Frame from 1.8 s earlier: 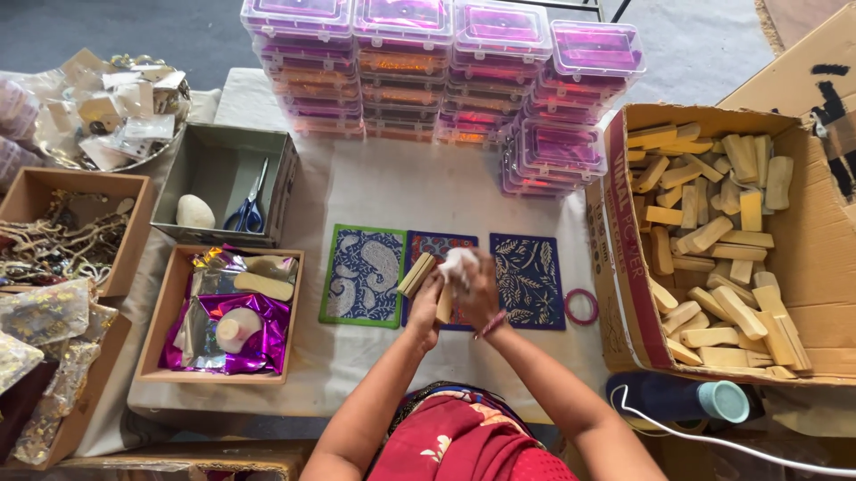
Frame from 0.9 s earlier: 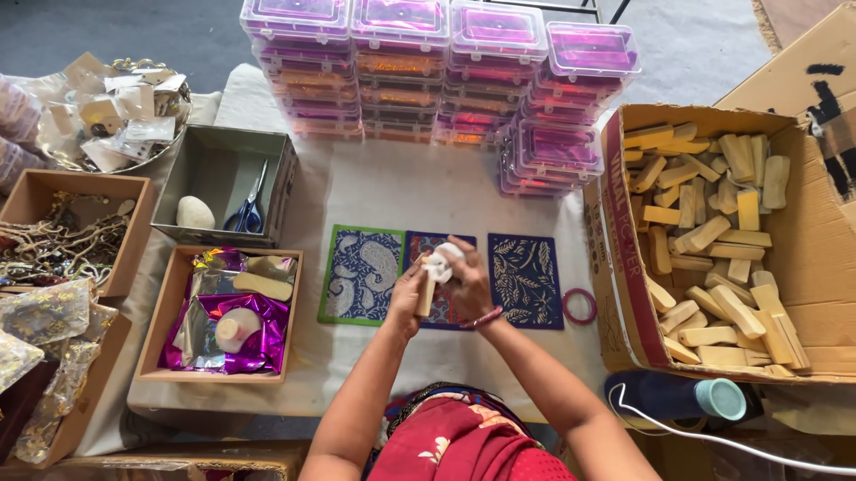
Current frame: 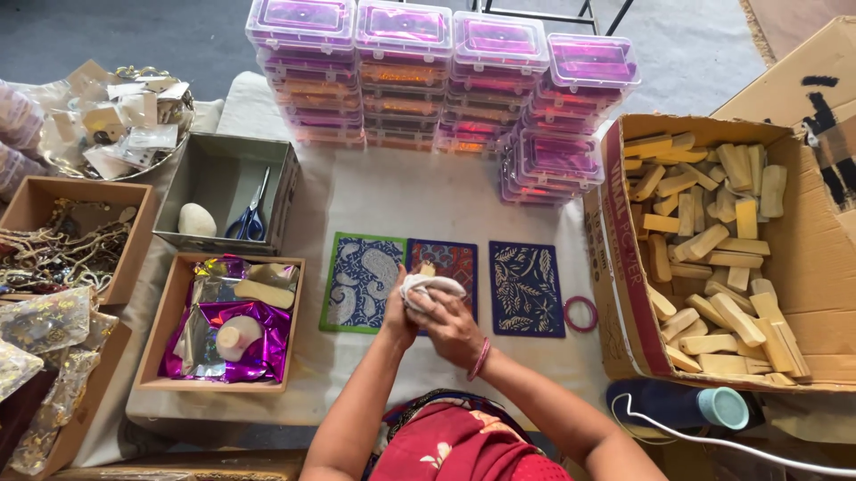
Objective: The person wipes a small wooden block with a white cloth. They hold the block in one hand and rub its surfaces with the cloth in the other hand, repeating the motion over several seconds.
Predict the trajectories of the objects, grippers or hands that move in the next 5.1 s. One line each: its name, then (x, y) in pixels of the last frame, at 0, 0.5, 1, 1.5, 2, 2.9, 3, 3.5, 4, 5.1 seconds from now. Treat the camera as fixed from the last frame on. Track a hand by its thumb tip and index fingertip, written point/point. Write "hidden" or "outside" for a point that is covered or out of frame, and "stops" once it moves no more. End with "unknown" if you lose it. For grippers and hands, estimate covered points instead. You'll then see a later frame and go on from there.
white cloth: (428, 289) (446, 279) (438, 294) (439, 298) (451, 282) (468, 262) (473, 258) (448, 275) (450, 282) (454, 264)
small pale wooden block: (425, 278) hidden hidden hidden (443, 311) (453, 298) (455, 297) (422, 286) (433, 286) (448, 300)
small streaked wooden block: (417, 280) (417, 280) (417, 280) (417, 280) (417, 280) (446, 280) (453, 295) (419, 287) (430, 285) (444, 297)
left hand: (401, 268)/(428, 265) (437, 276)/(449, 273) (436, 288)/(448, 274) (434, 285)/(448, 279) (444, 280)/(457, 277) (450, 274)/(460, 272) (449, 281)/(458, 270) (425, 276)/(421, 263) (423, 272)/(434, 264) (450, 285)/(448, 268)
right hand: (428, 319)/(410, 311) (431, 291)/(436, 272) (424, 302)/(430, 279) (430, 301)/(437, 276) (444, 281)/(455, 261) (461, 263)/(464, 246) (471, 253)/(476, 241) (441, 284)/(453, 264) (446, 289)/(444, 270) (454, 253)/(448, 252)

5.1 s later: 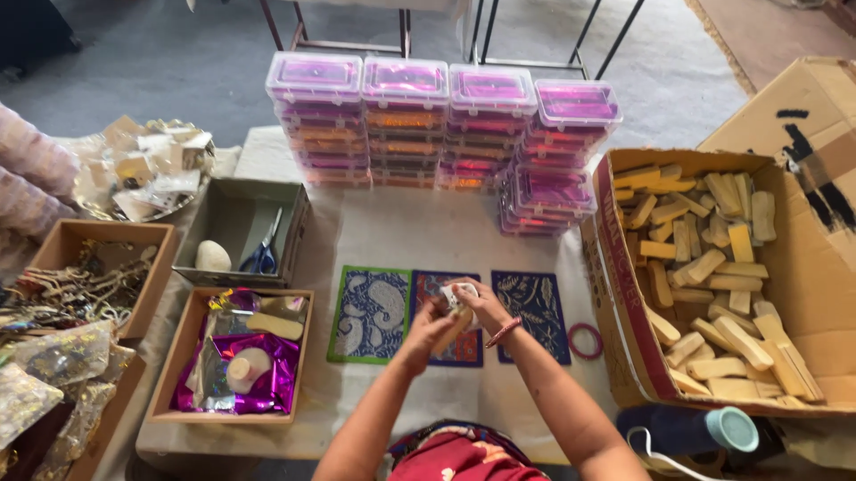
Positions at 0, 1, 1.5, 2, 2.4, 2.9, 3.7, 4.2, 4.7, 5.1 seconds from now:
white cloth: (459, 294) (447, 316) (478, 270) (473, 272) (455, 284) (460, 287) (450, 287) (470, 277) (459, 290) (460, 289)
small pale wooden block: (453, 330) (428, 309) (458, 309) (460, 319) (446, 320) (456, 315) (445, 328) (458, 305) (444, 325) (442, 326)
small streaked wooden block: (448, 326) (422, 306) (452, 304) (455, 314) (440, 317) (448, 311) (450, 304) (452, 301) (436, 314) (434, 314)
left hand: (455, 315)/(453, 298) (419, 291)/(410, 278) (447, 303)/(455, 298) (450, 313)/(460, 306) (439, 304)/(455, 306) (442, 304)/(455, 301) (438, 307)/(456, 298) (457, 316)/(455, 293) (444, 338)/(408, 305) (442, 341)/(405, 304)
right hand: (458, 283)/(452, 282) (433, 326)/(438, 299) (469, 278)/(476, 265) (468, 286)/(469, 274) (445, 301)/(445, 286) (470, 276)/(457, 277) (437, 316)/(438, 291) (463, 280)/(466, 267) (448, 304)/(450, 291) (455, 301)/(454, 295)

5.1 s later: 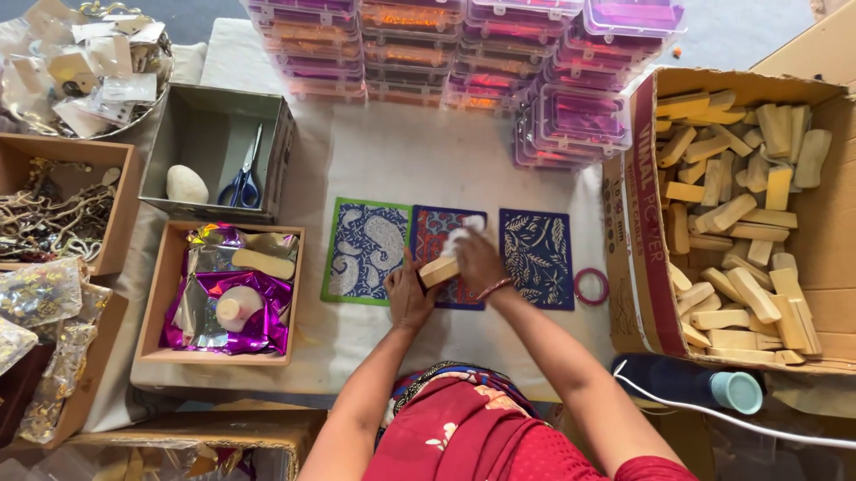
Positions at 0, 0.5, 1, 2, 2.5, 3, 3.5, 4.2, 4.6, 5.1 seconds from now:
white cloth: (463, 234) (454, 250) (436, 252) (502, 248) (467, 259) (467, 242) (479, 248) (462, 242) (466, 246) (447, 274)
small pale wooden block: (441, 273) (448, 269) (454, 265) (462, 259) (466, 268) (471, 279) (463, 282) (449, 274) (443, 260) (436, 241)
small streaked wooden block: (436, 266) (444, 262) (452, 258) (459, 252) (462, 262) (466, 274) (459, 280) (443, 272) (437, 258) (430, 240)
left hand: (440, 287)/(402, 249) (433, 286)/(402, 248) (425, 281)/(403, 245) (457, 267)/(456, 250) (455, 252)/(461, 247) (469, 260)/(481, 261) (458, 257)/(473, 250) (442, 248)/(458, 249) (441, 251)/(458, 247) (427, 235)/(420, 215)
right hand: (456, 248)/(455, 240) (432, 272)/(428, 260) (428, 284)/(422, 270) (506, 250)/(504, 239) (473, 269)/(473, 251) (479, 242)/(468, 238) (466, 264)/(465, 248) (465, 237)/(462, 227) (444, 260)/(448, 243) (441, 258)/(443, 242)

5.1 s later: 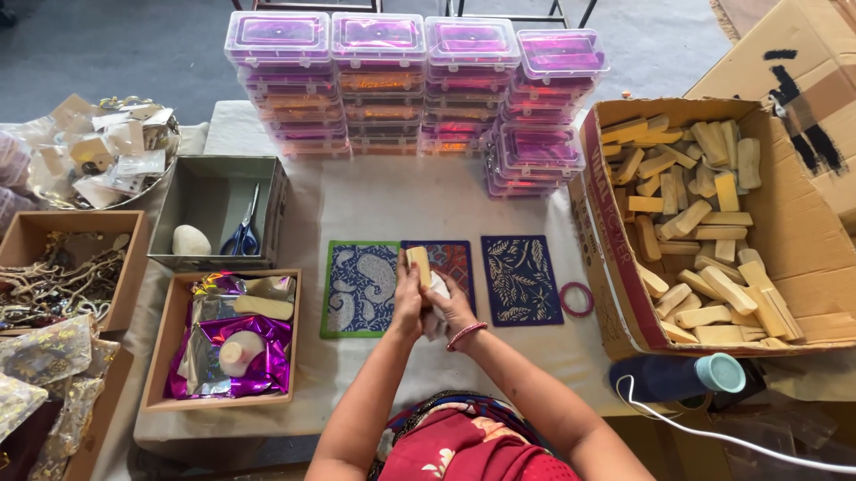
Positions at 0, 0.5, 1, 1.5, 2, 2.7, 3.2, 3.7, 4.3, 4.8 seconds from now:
white cloth: (436, 299) (431, 284) (437, 270) (445, 310) (432, 306) (415, 305) (474, 268) (472, 255) (437, 270) (447, 258)
small pale wooden block: (421, 269) (414, 267) (422, 269) (424, 276) (411, 294) (402, 287) (450, 275) (440, 284) hidden hidden
small streaked wooden block: (416, 269) (409, 267) (419, 269) (416, 278) (406, 296) (397, 287) (446, 267) (437, 270) hidden hidden
left hand: (412, 264)/(405, 248) (400, 257)/(424, 255) (413, 268)/(438, 267) (416, 263)/(400, 246) (400, 274)/(398, 272) (401, 274)/(392, 266) (440, 291)/(433, 270) (438, 297)/(418, 265) (425, 298)/(413, 263) (434, 298)/(421, 274)
right hand: (428, 284)/(429, 271) (416, 304)/(420, 270) (419, 301)/(414, 278) (443, 273)/(436, 270) (431, 312)/(429, 296) (408, 319)/(407, 293) (468, 263)/(468, 251) (460, 268)/(456, 248) (433, 292)/(426, 274) (437, 283)/(434, 272)

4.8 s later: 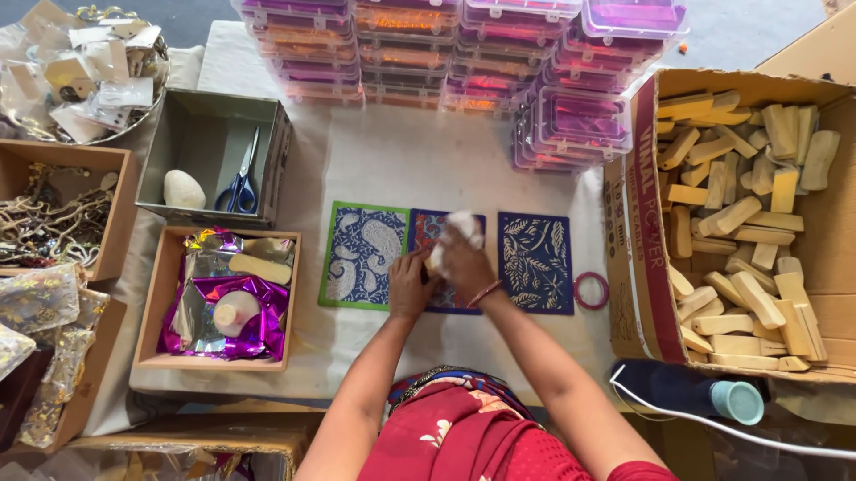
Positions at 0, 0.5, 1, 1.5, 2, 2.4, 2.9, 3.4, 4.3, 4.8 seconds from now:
white cloth: (457, 237) (478, 234) (460, 242) (474, 237) (462, 267) (464, 262) (465, 253) (448, 241) (456, 242) (464, 240)
small pale wooden block: hidden (442, 265) (439, 266) (447, 271) (455, 270) (462, 269) (453, 273) stops
small streaked wooden block: hidden (438, 257) (434, 257) (439, 257) (445, 253) (449, 250) (429, 254) (431, 266) (434, 288) (438, 274)
left hand: (438, 278)/(427, 251) (440, 278)/(427, 252) (438, 280)/(425, 252) (435, 277)/(426, 253) (448, 274)/(451, 247) (447, 259)/(450, 242) (428, 250)/(437, 250) (432, 247)/(453, 240) (438, 261)/(447, 257) (436, 257)/(447, 255)
right hand: (444, 263)/(441, 251) (455, 242)/(458, 222) (449, 250)/(440, 233) (454, 268)/(451, 238) (456, 254)/(452, 239) (464, 245)/(462, 227) (466, 252)/(463, 226) (429, 264)/(424, 244) (442, 254)/(441, 236) (469, 242)/(469, 223)

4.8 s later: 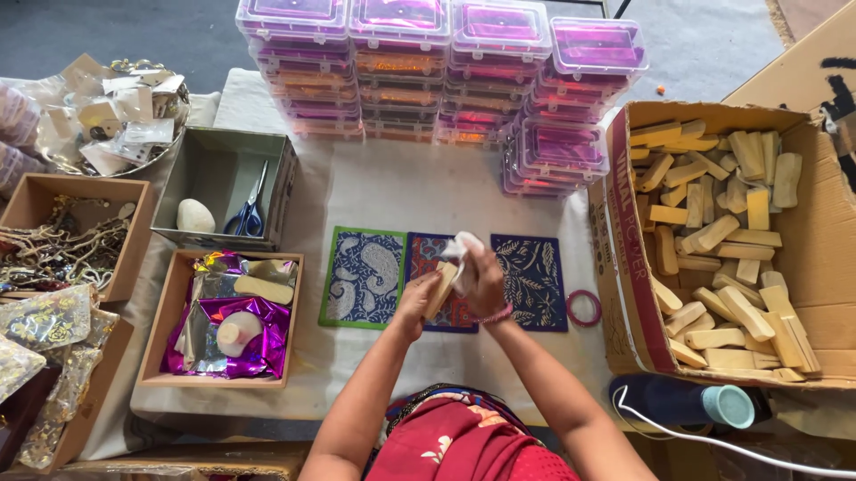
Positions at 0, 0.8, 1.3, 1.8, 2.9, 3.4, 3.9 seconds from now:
white cloth: (463, 255) (459, 257) (448, 270) (449, 277) (454, 255) (463, 258) (476, 253)
small streaked wooden block: (440, 290) (441, 294) (431, 282) (422, 272) stops
left hand: (437, 274)/(448, 273) (446, 281)/(446, 270) (438, 277)/(446, 269) (428, 277)/(425, 266) (435, 271)/(442, 264) (447, 274)/(454, 270) (439, 272)/(451, 275)
right hand: (467, 257)/(466, 240) (462, 267)/(463, 250) (435, 288)/(431, 270) (435, 298)/(437, 270) (443, 268)/(447, 248) (465, 247)/(461, 243) (476, 248)/(473, 236)

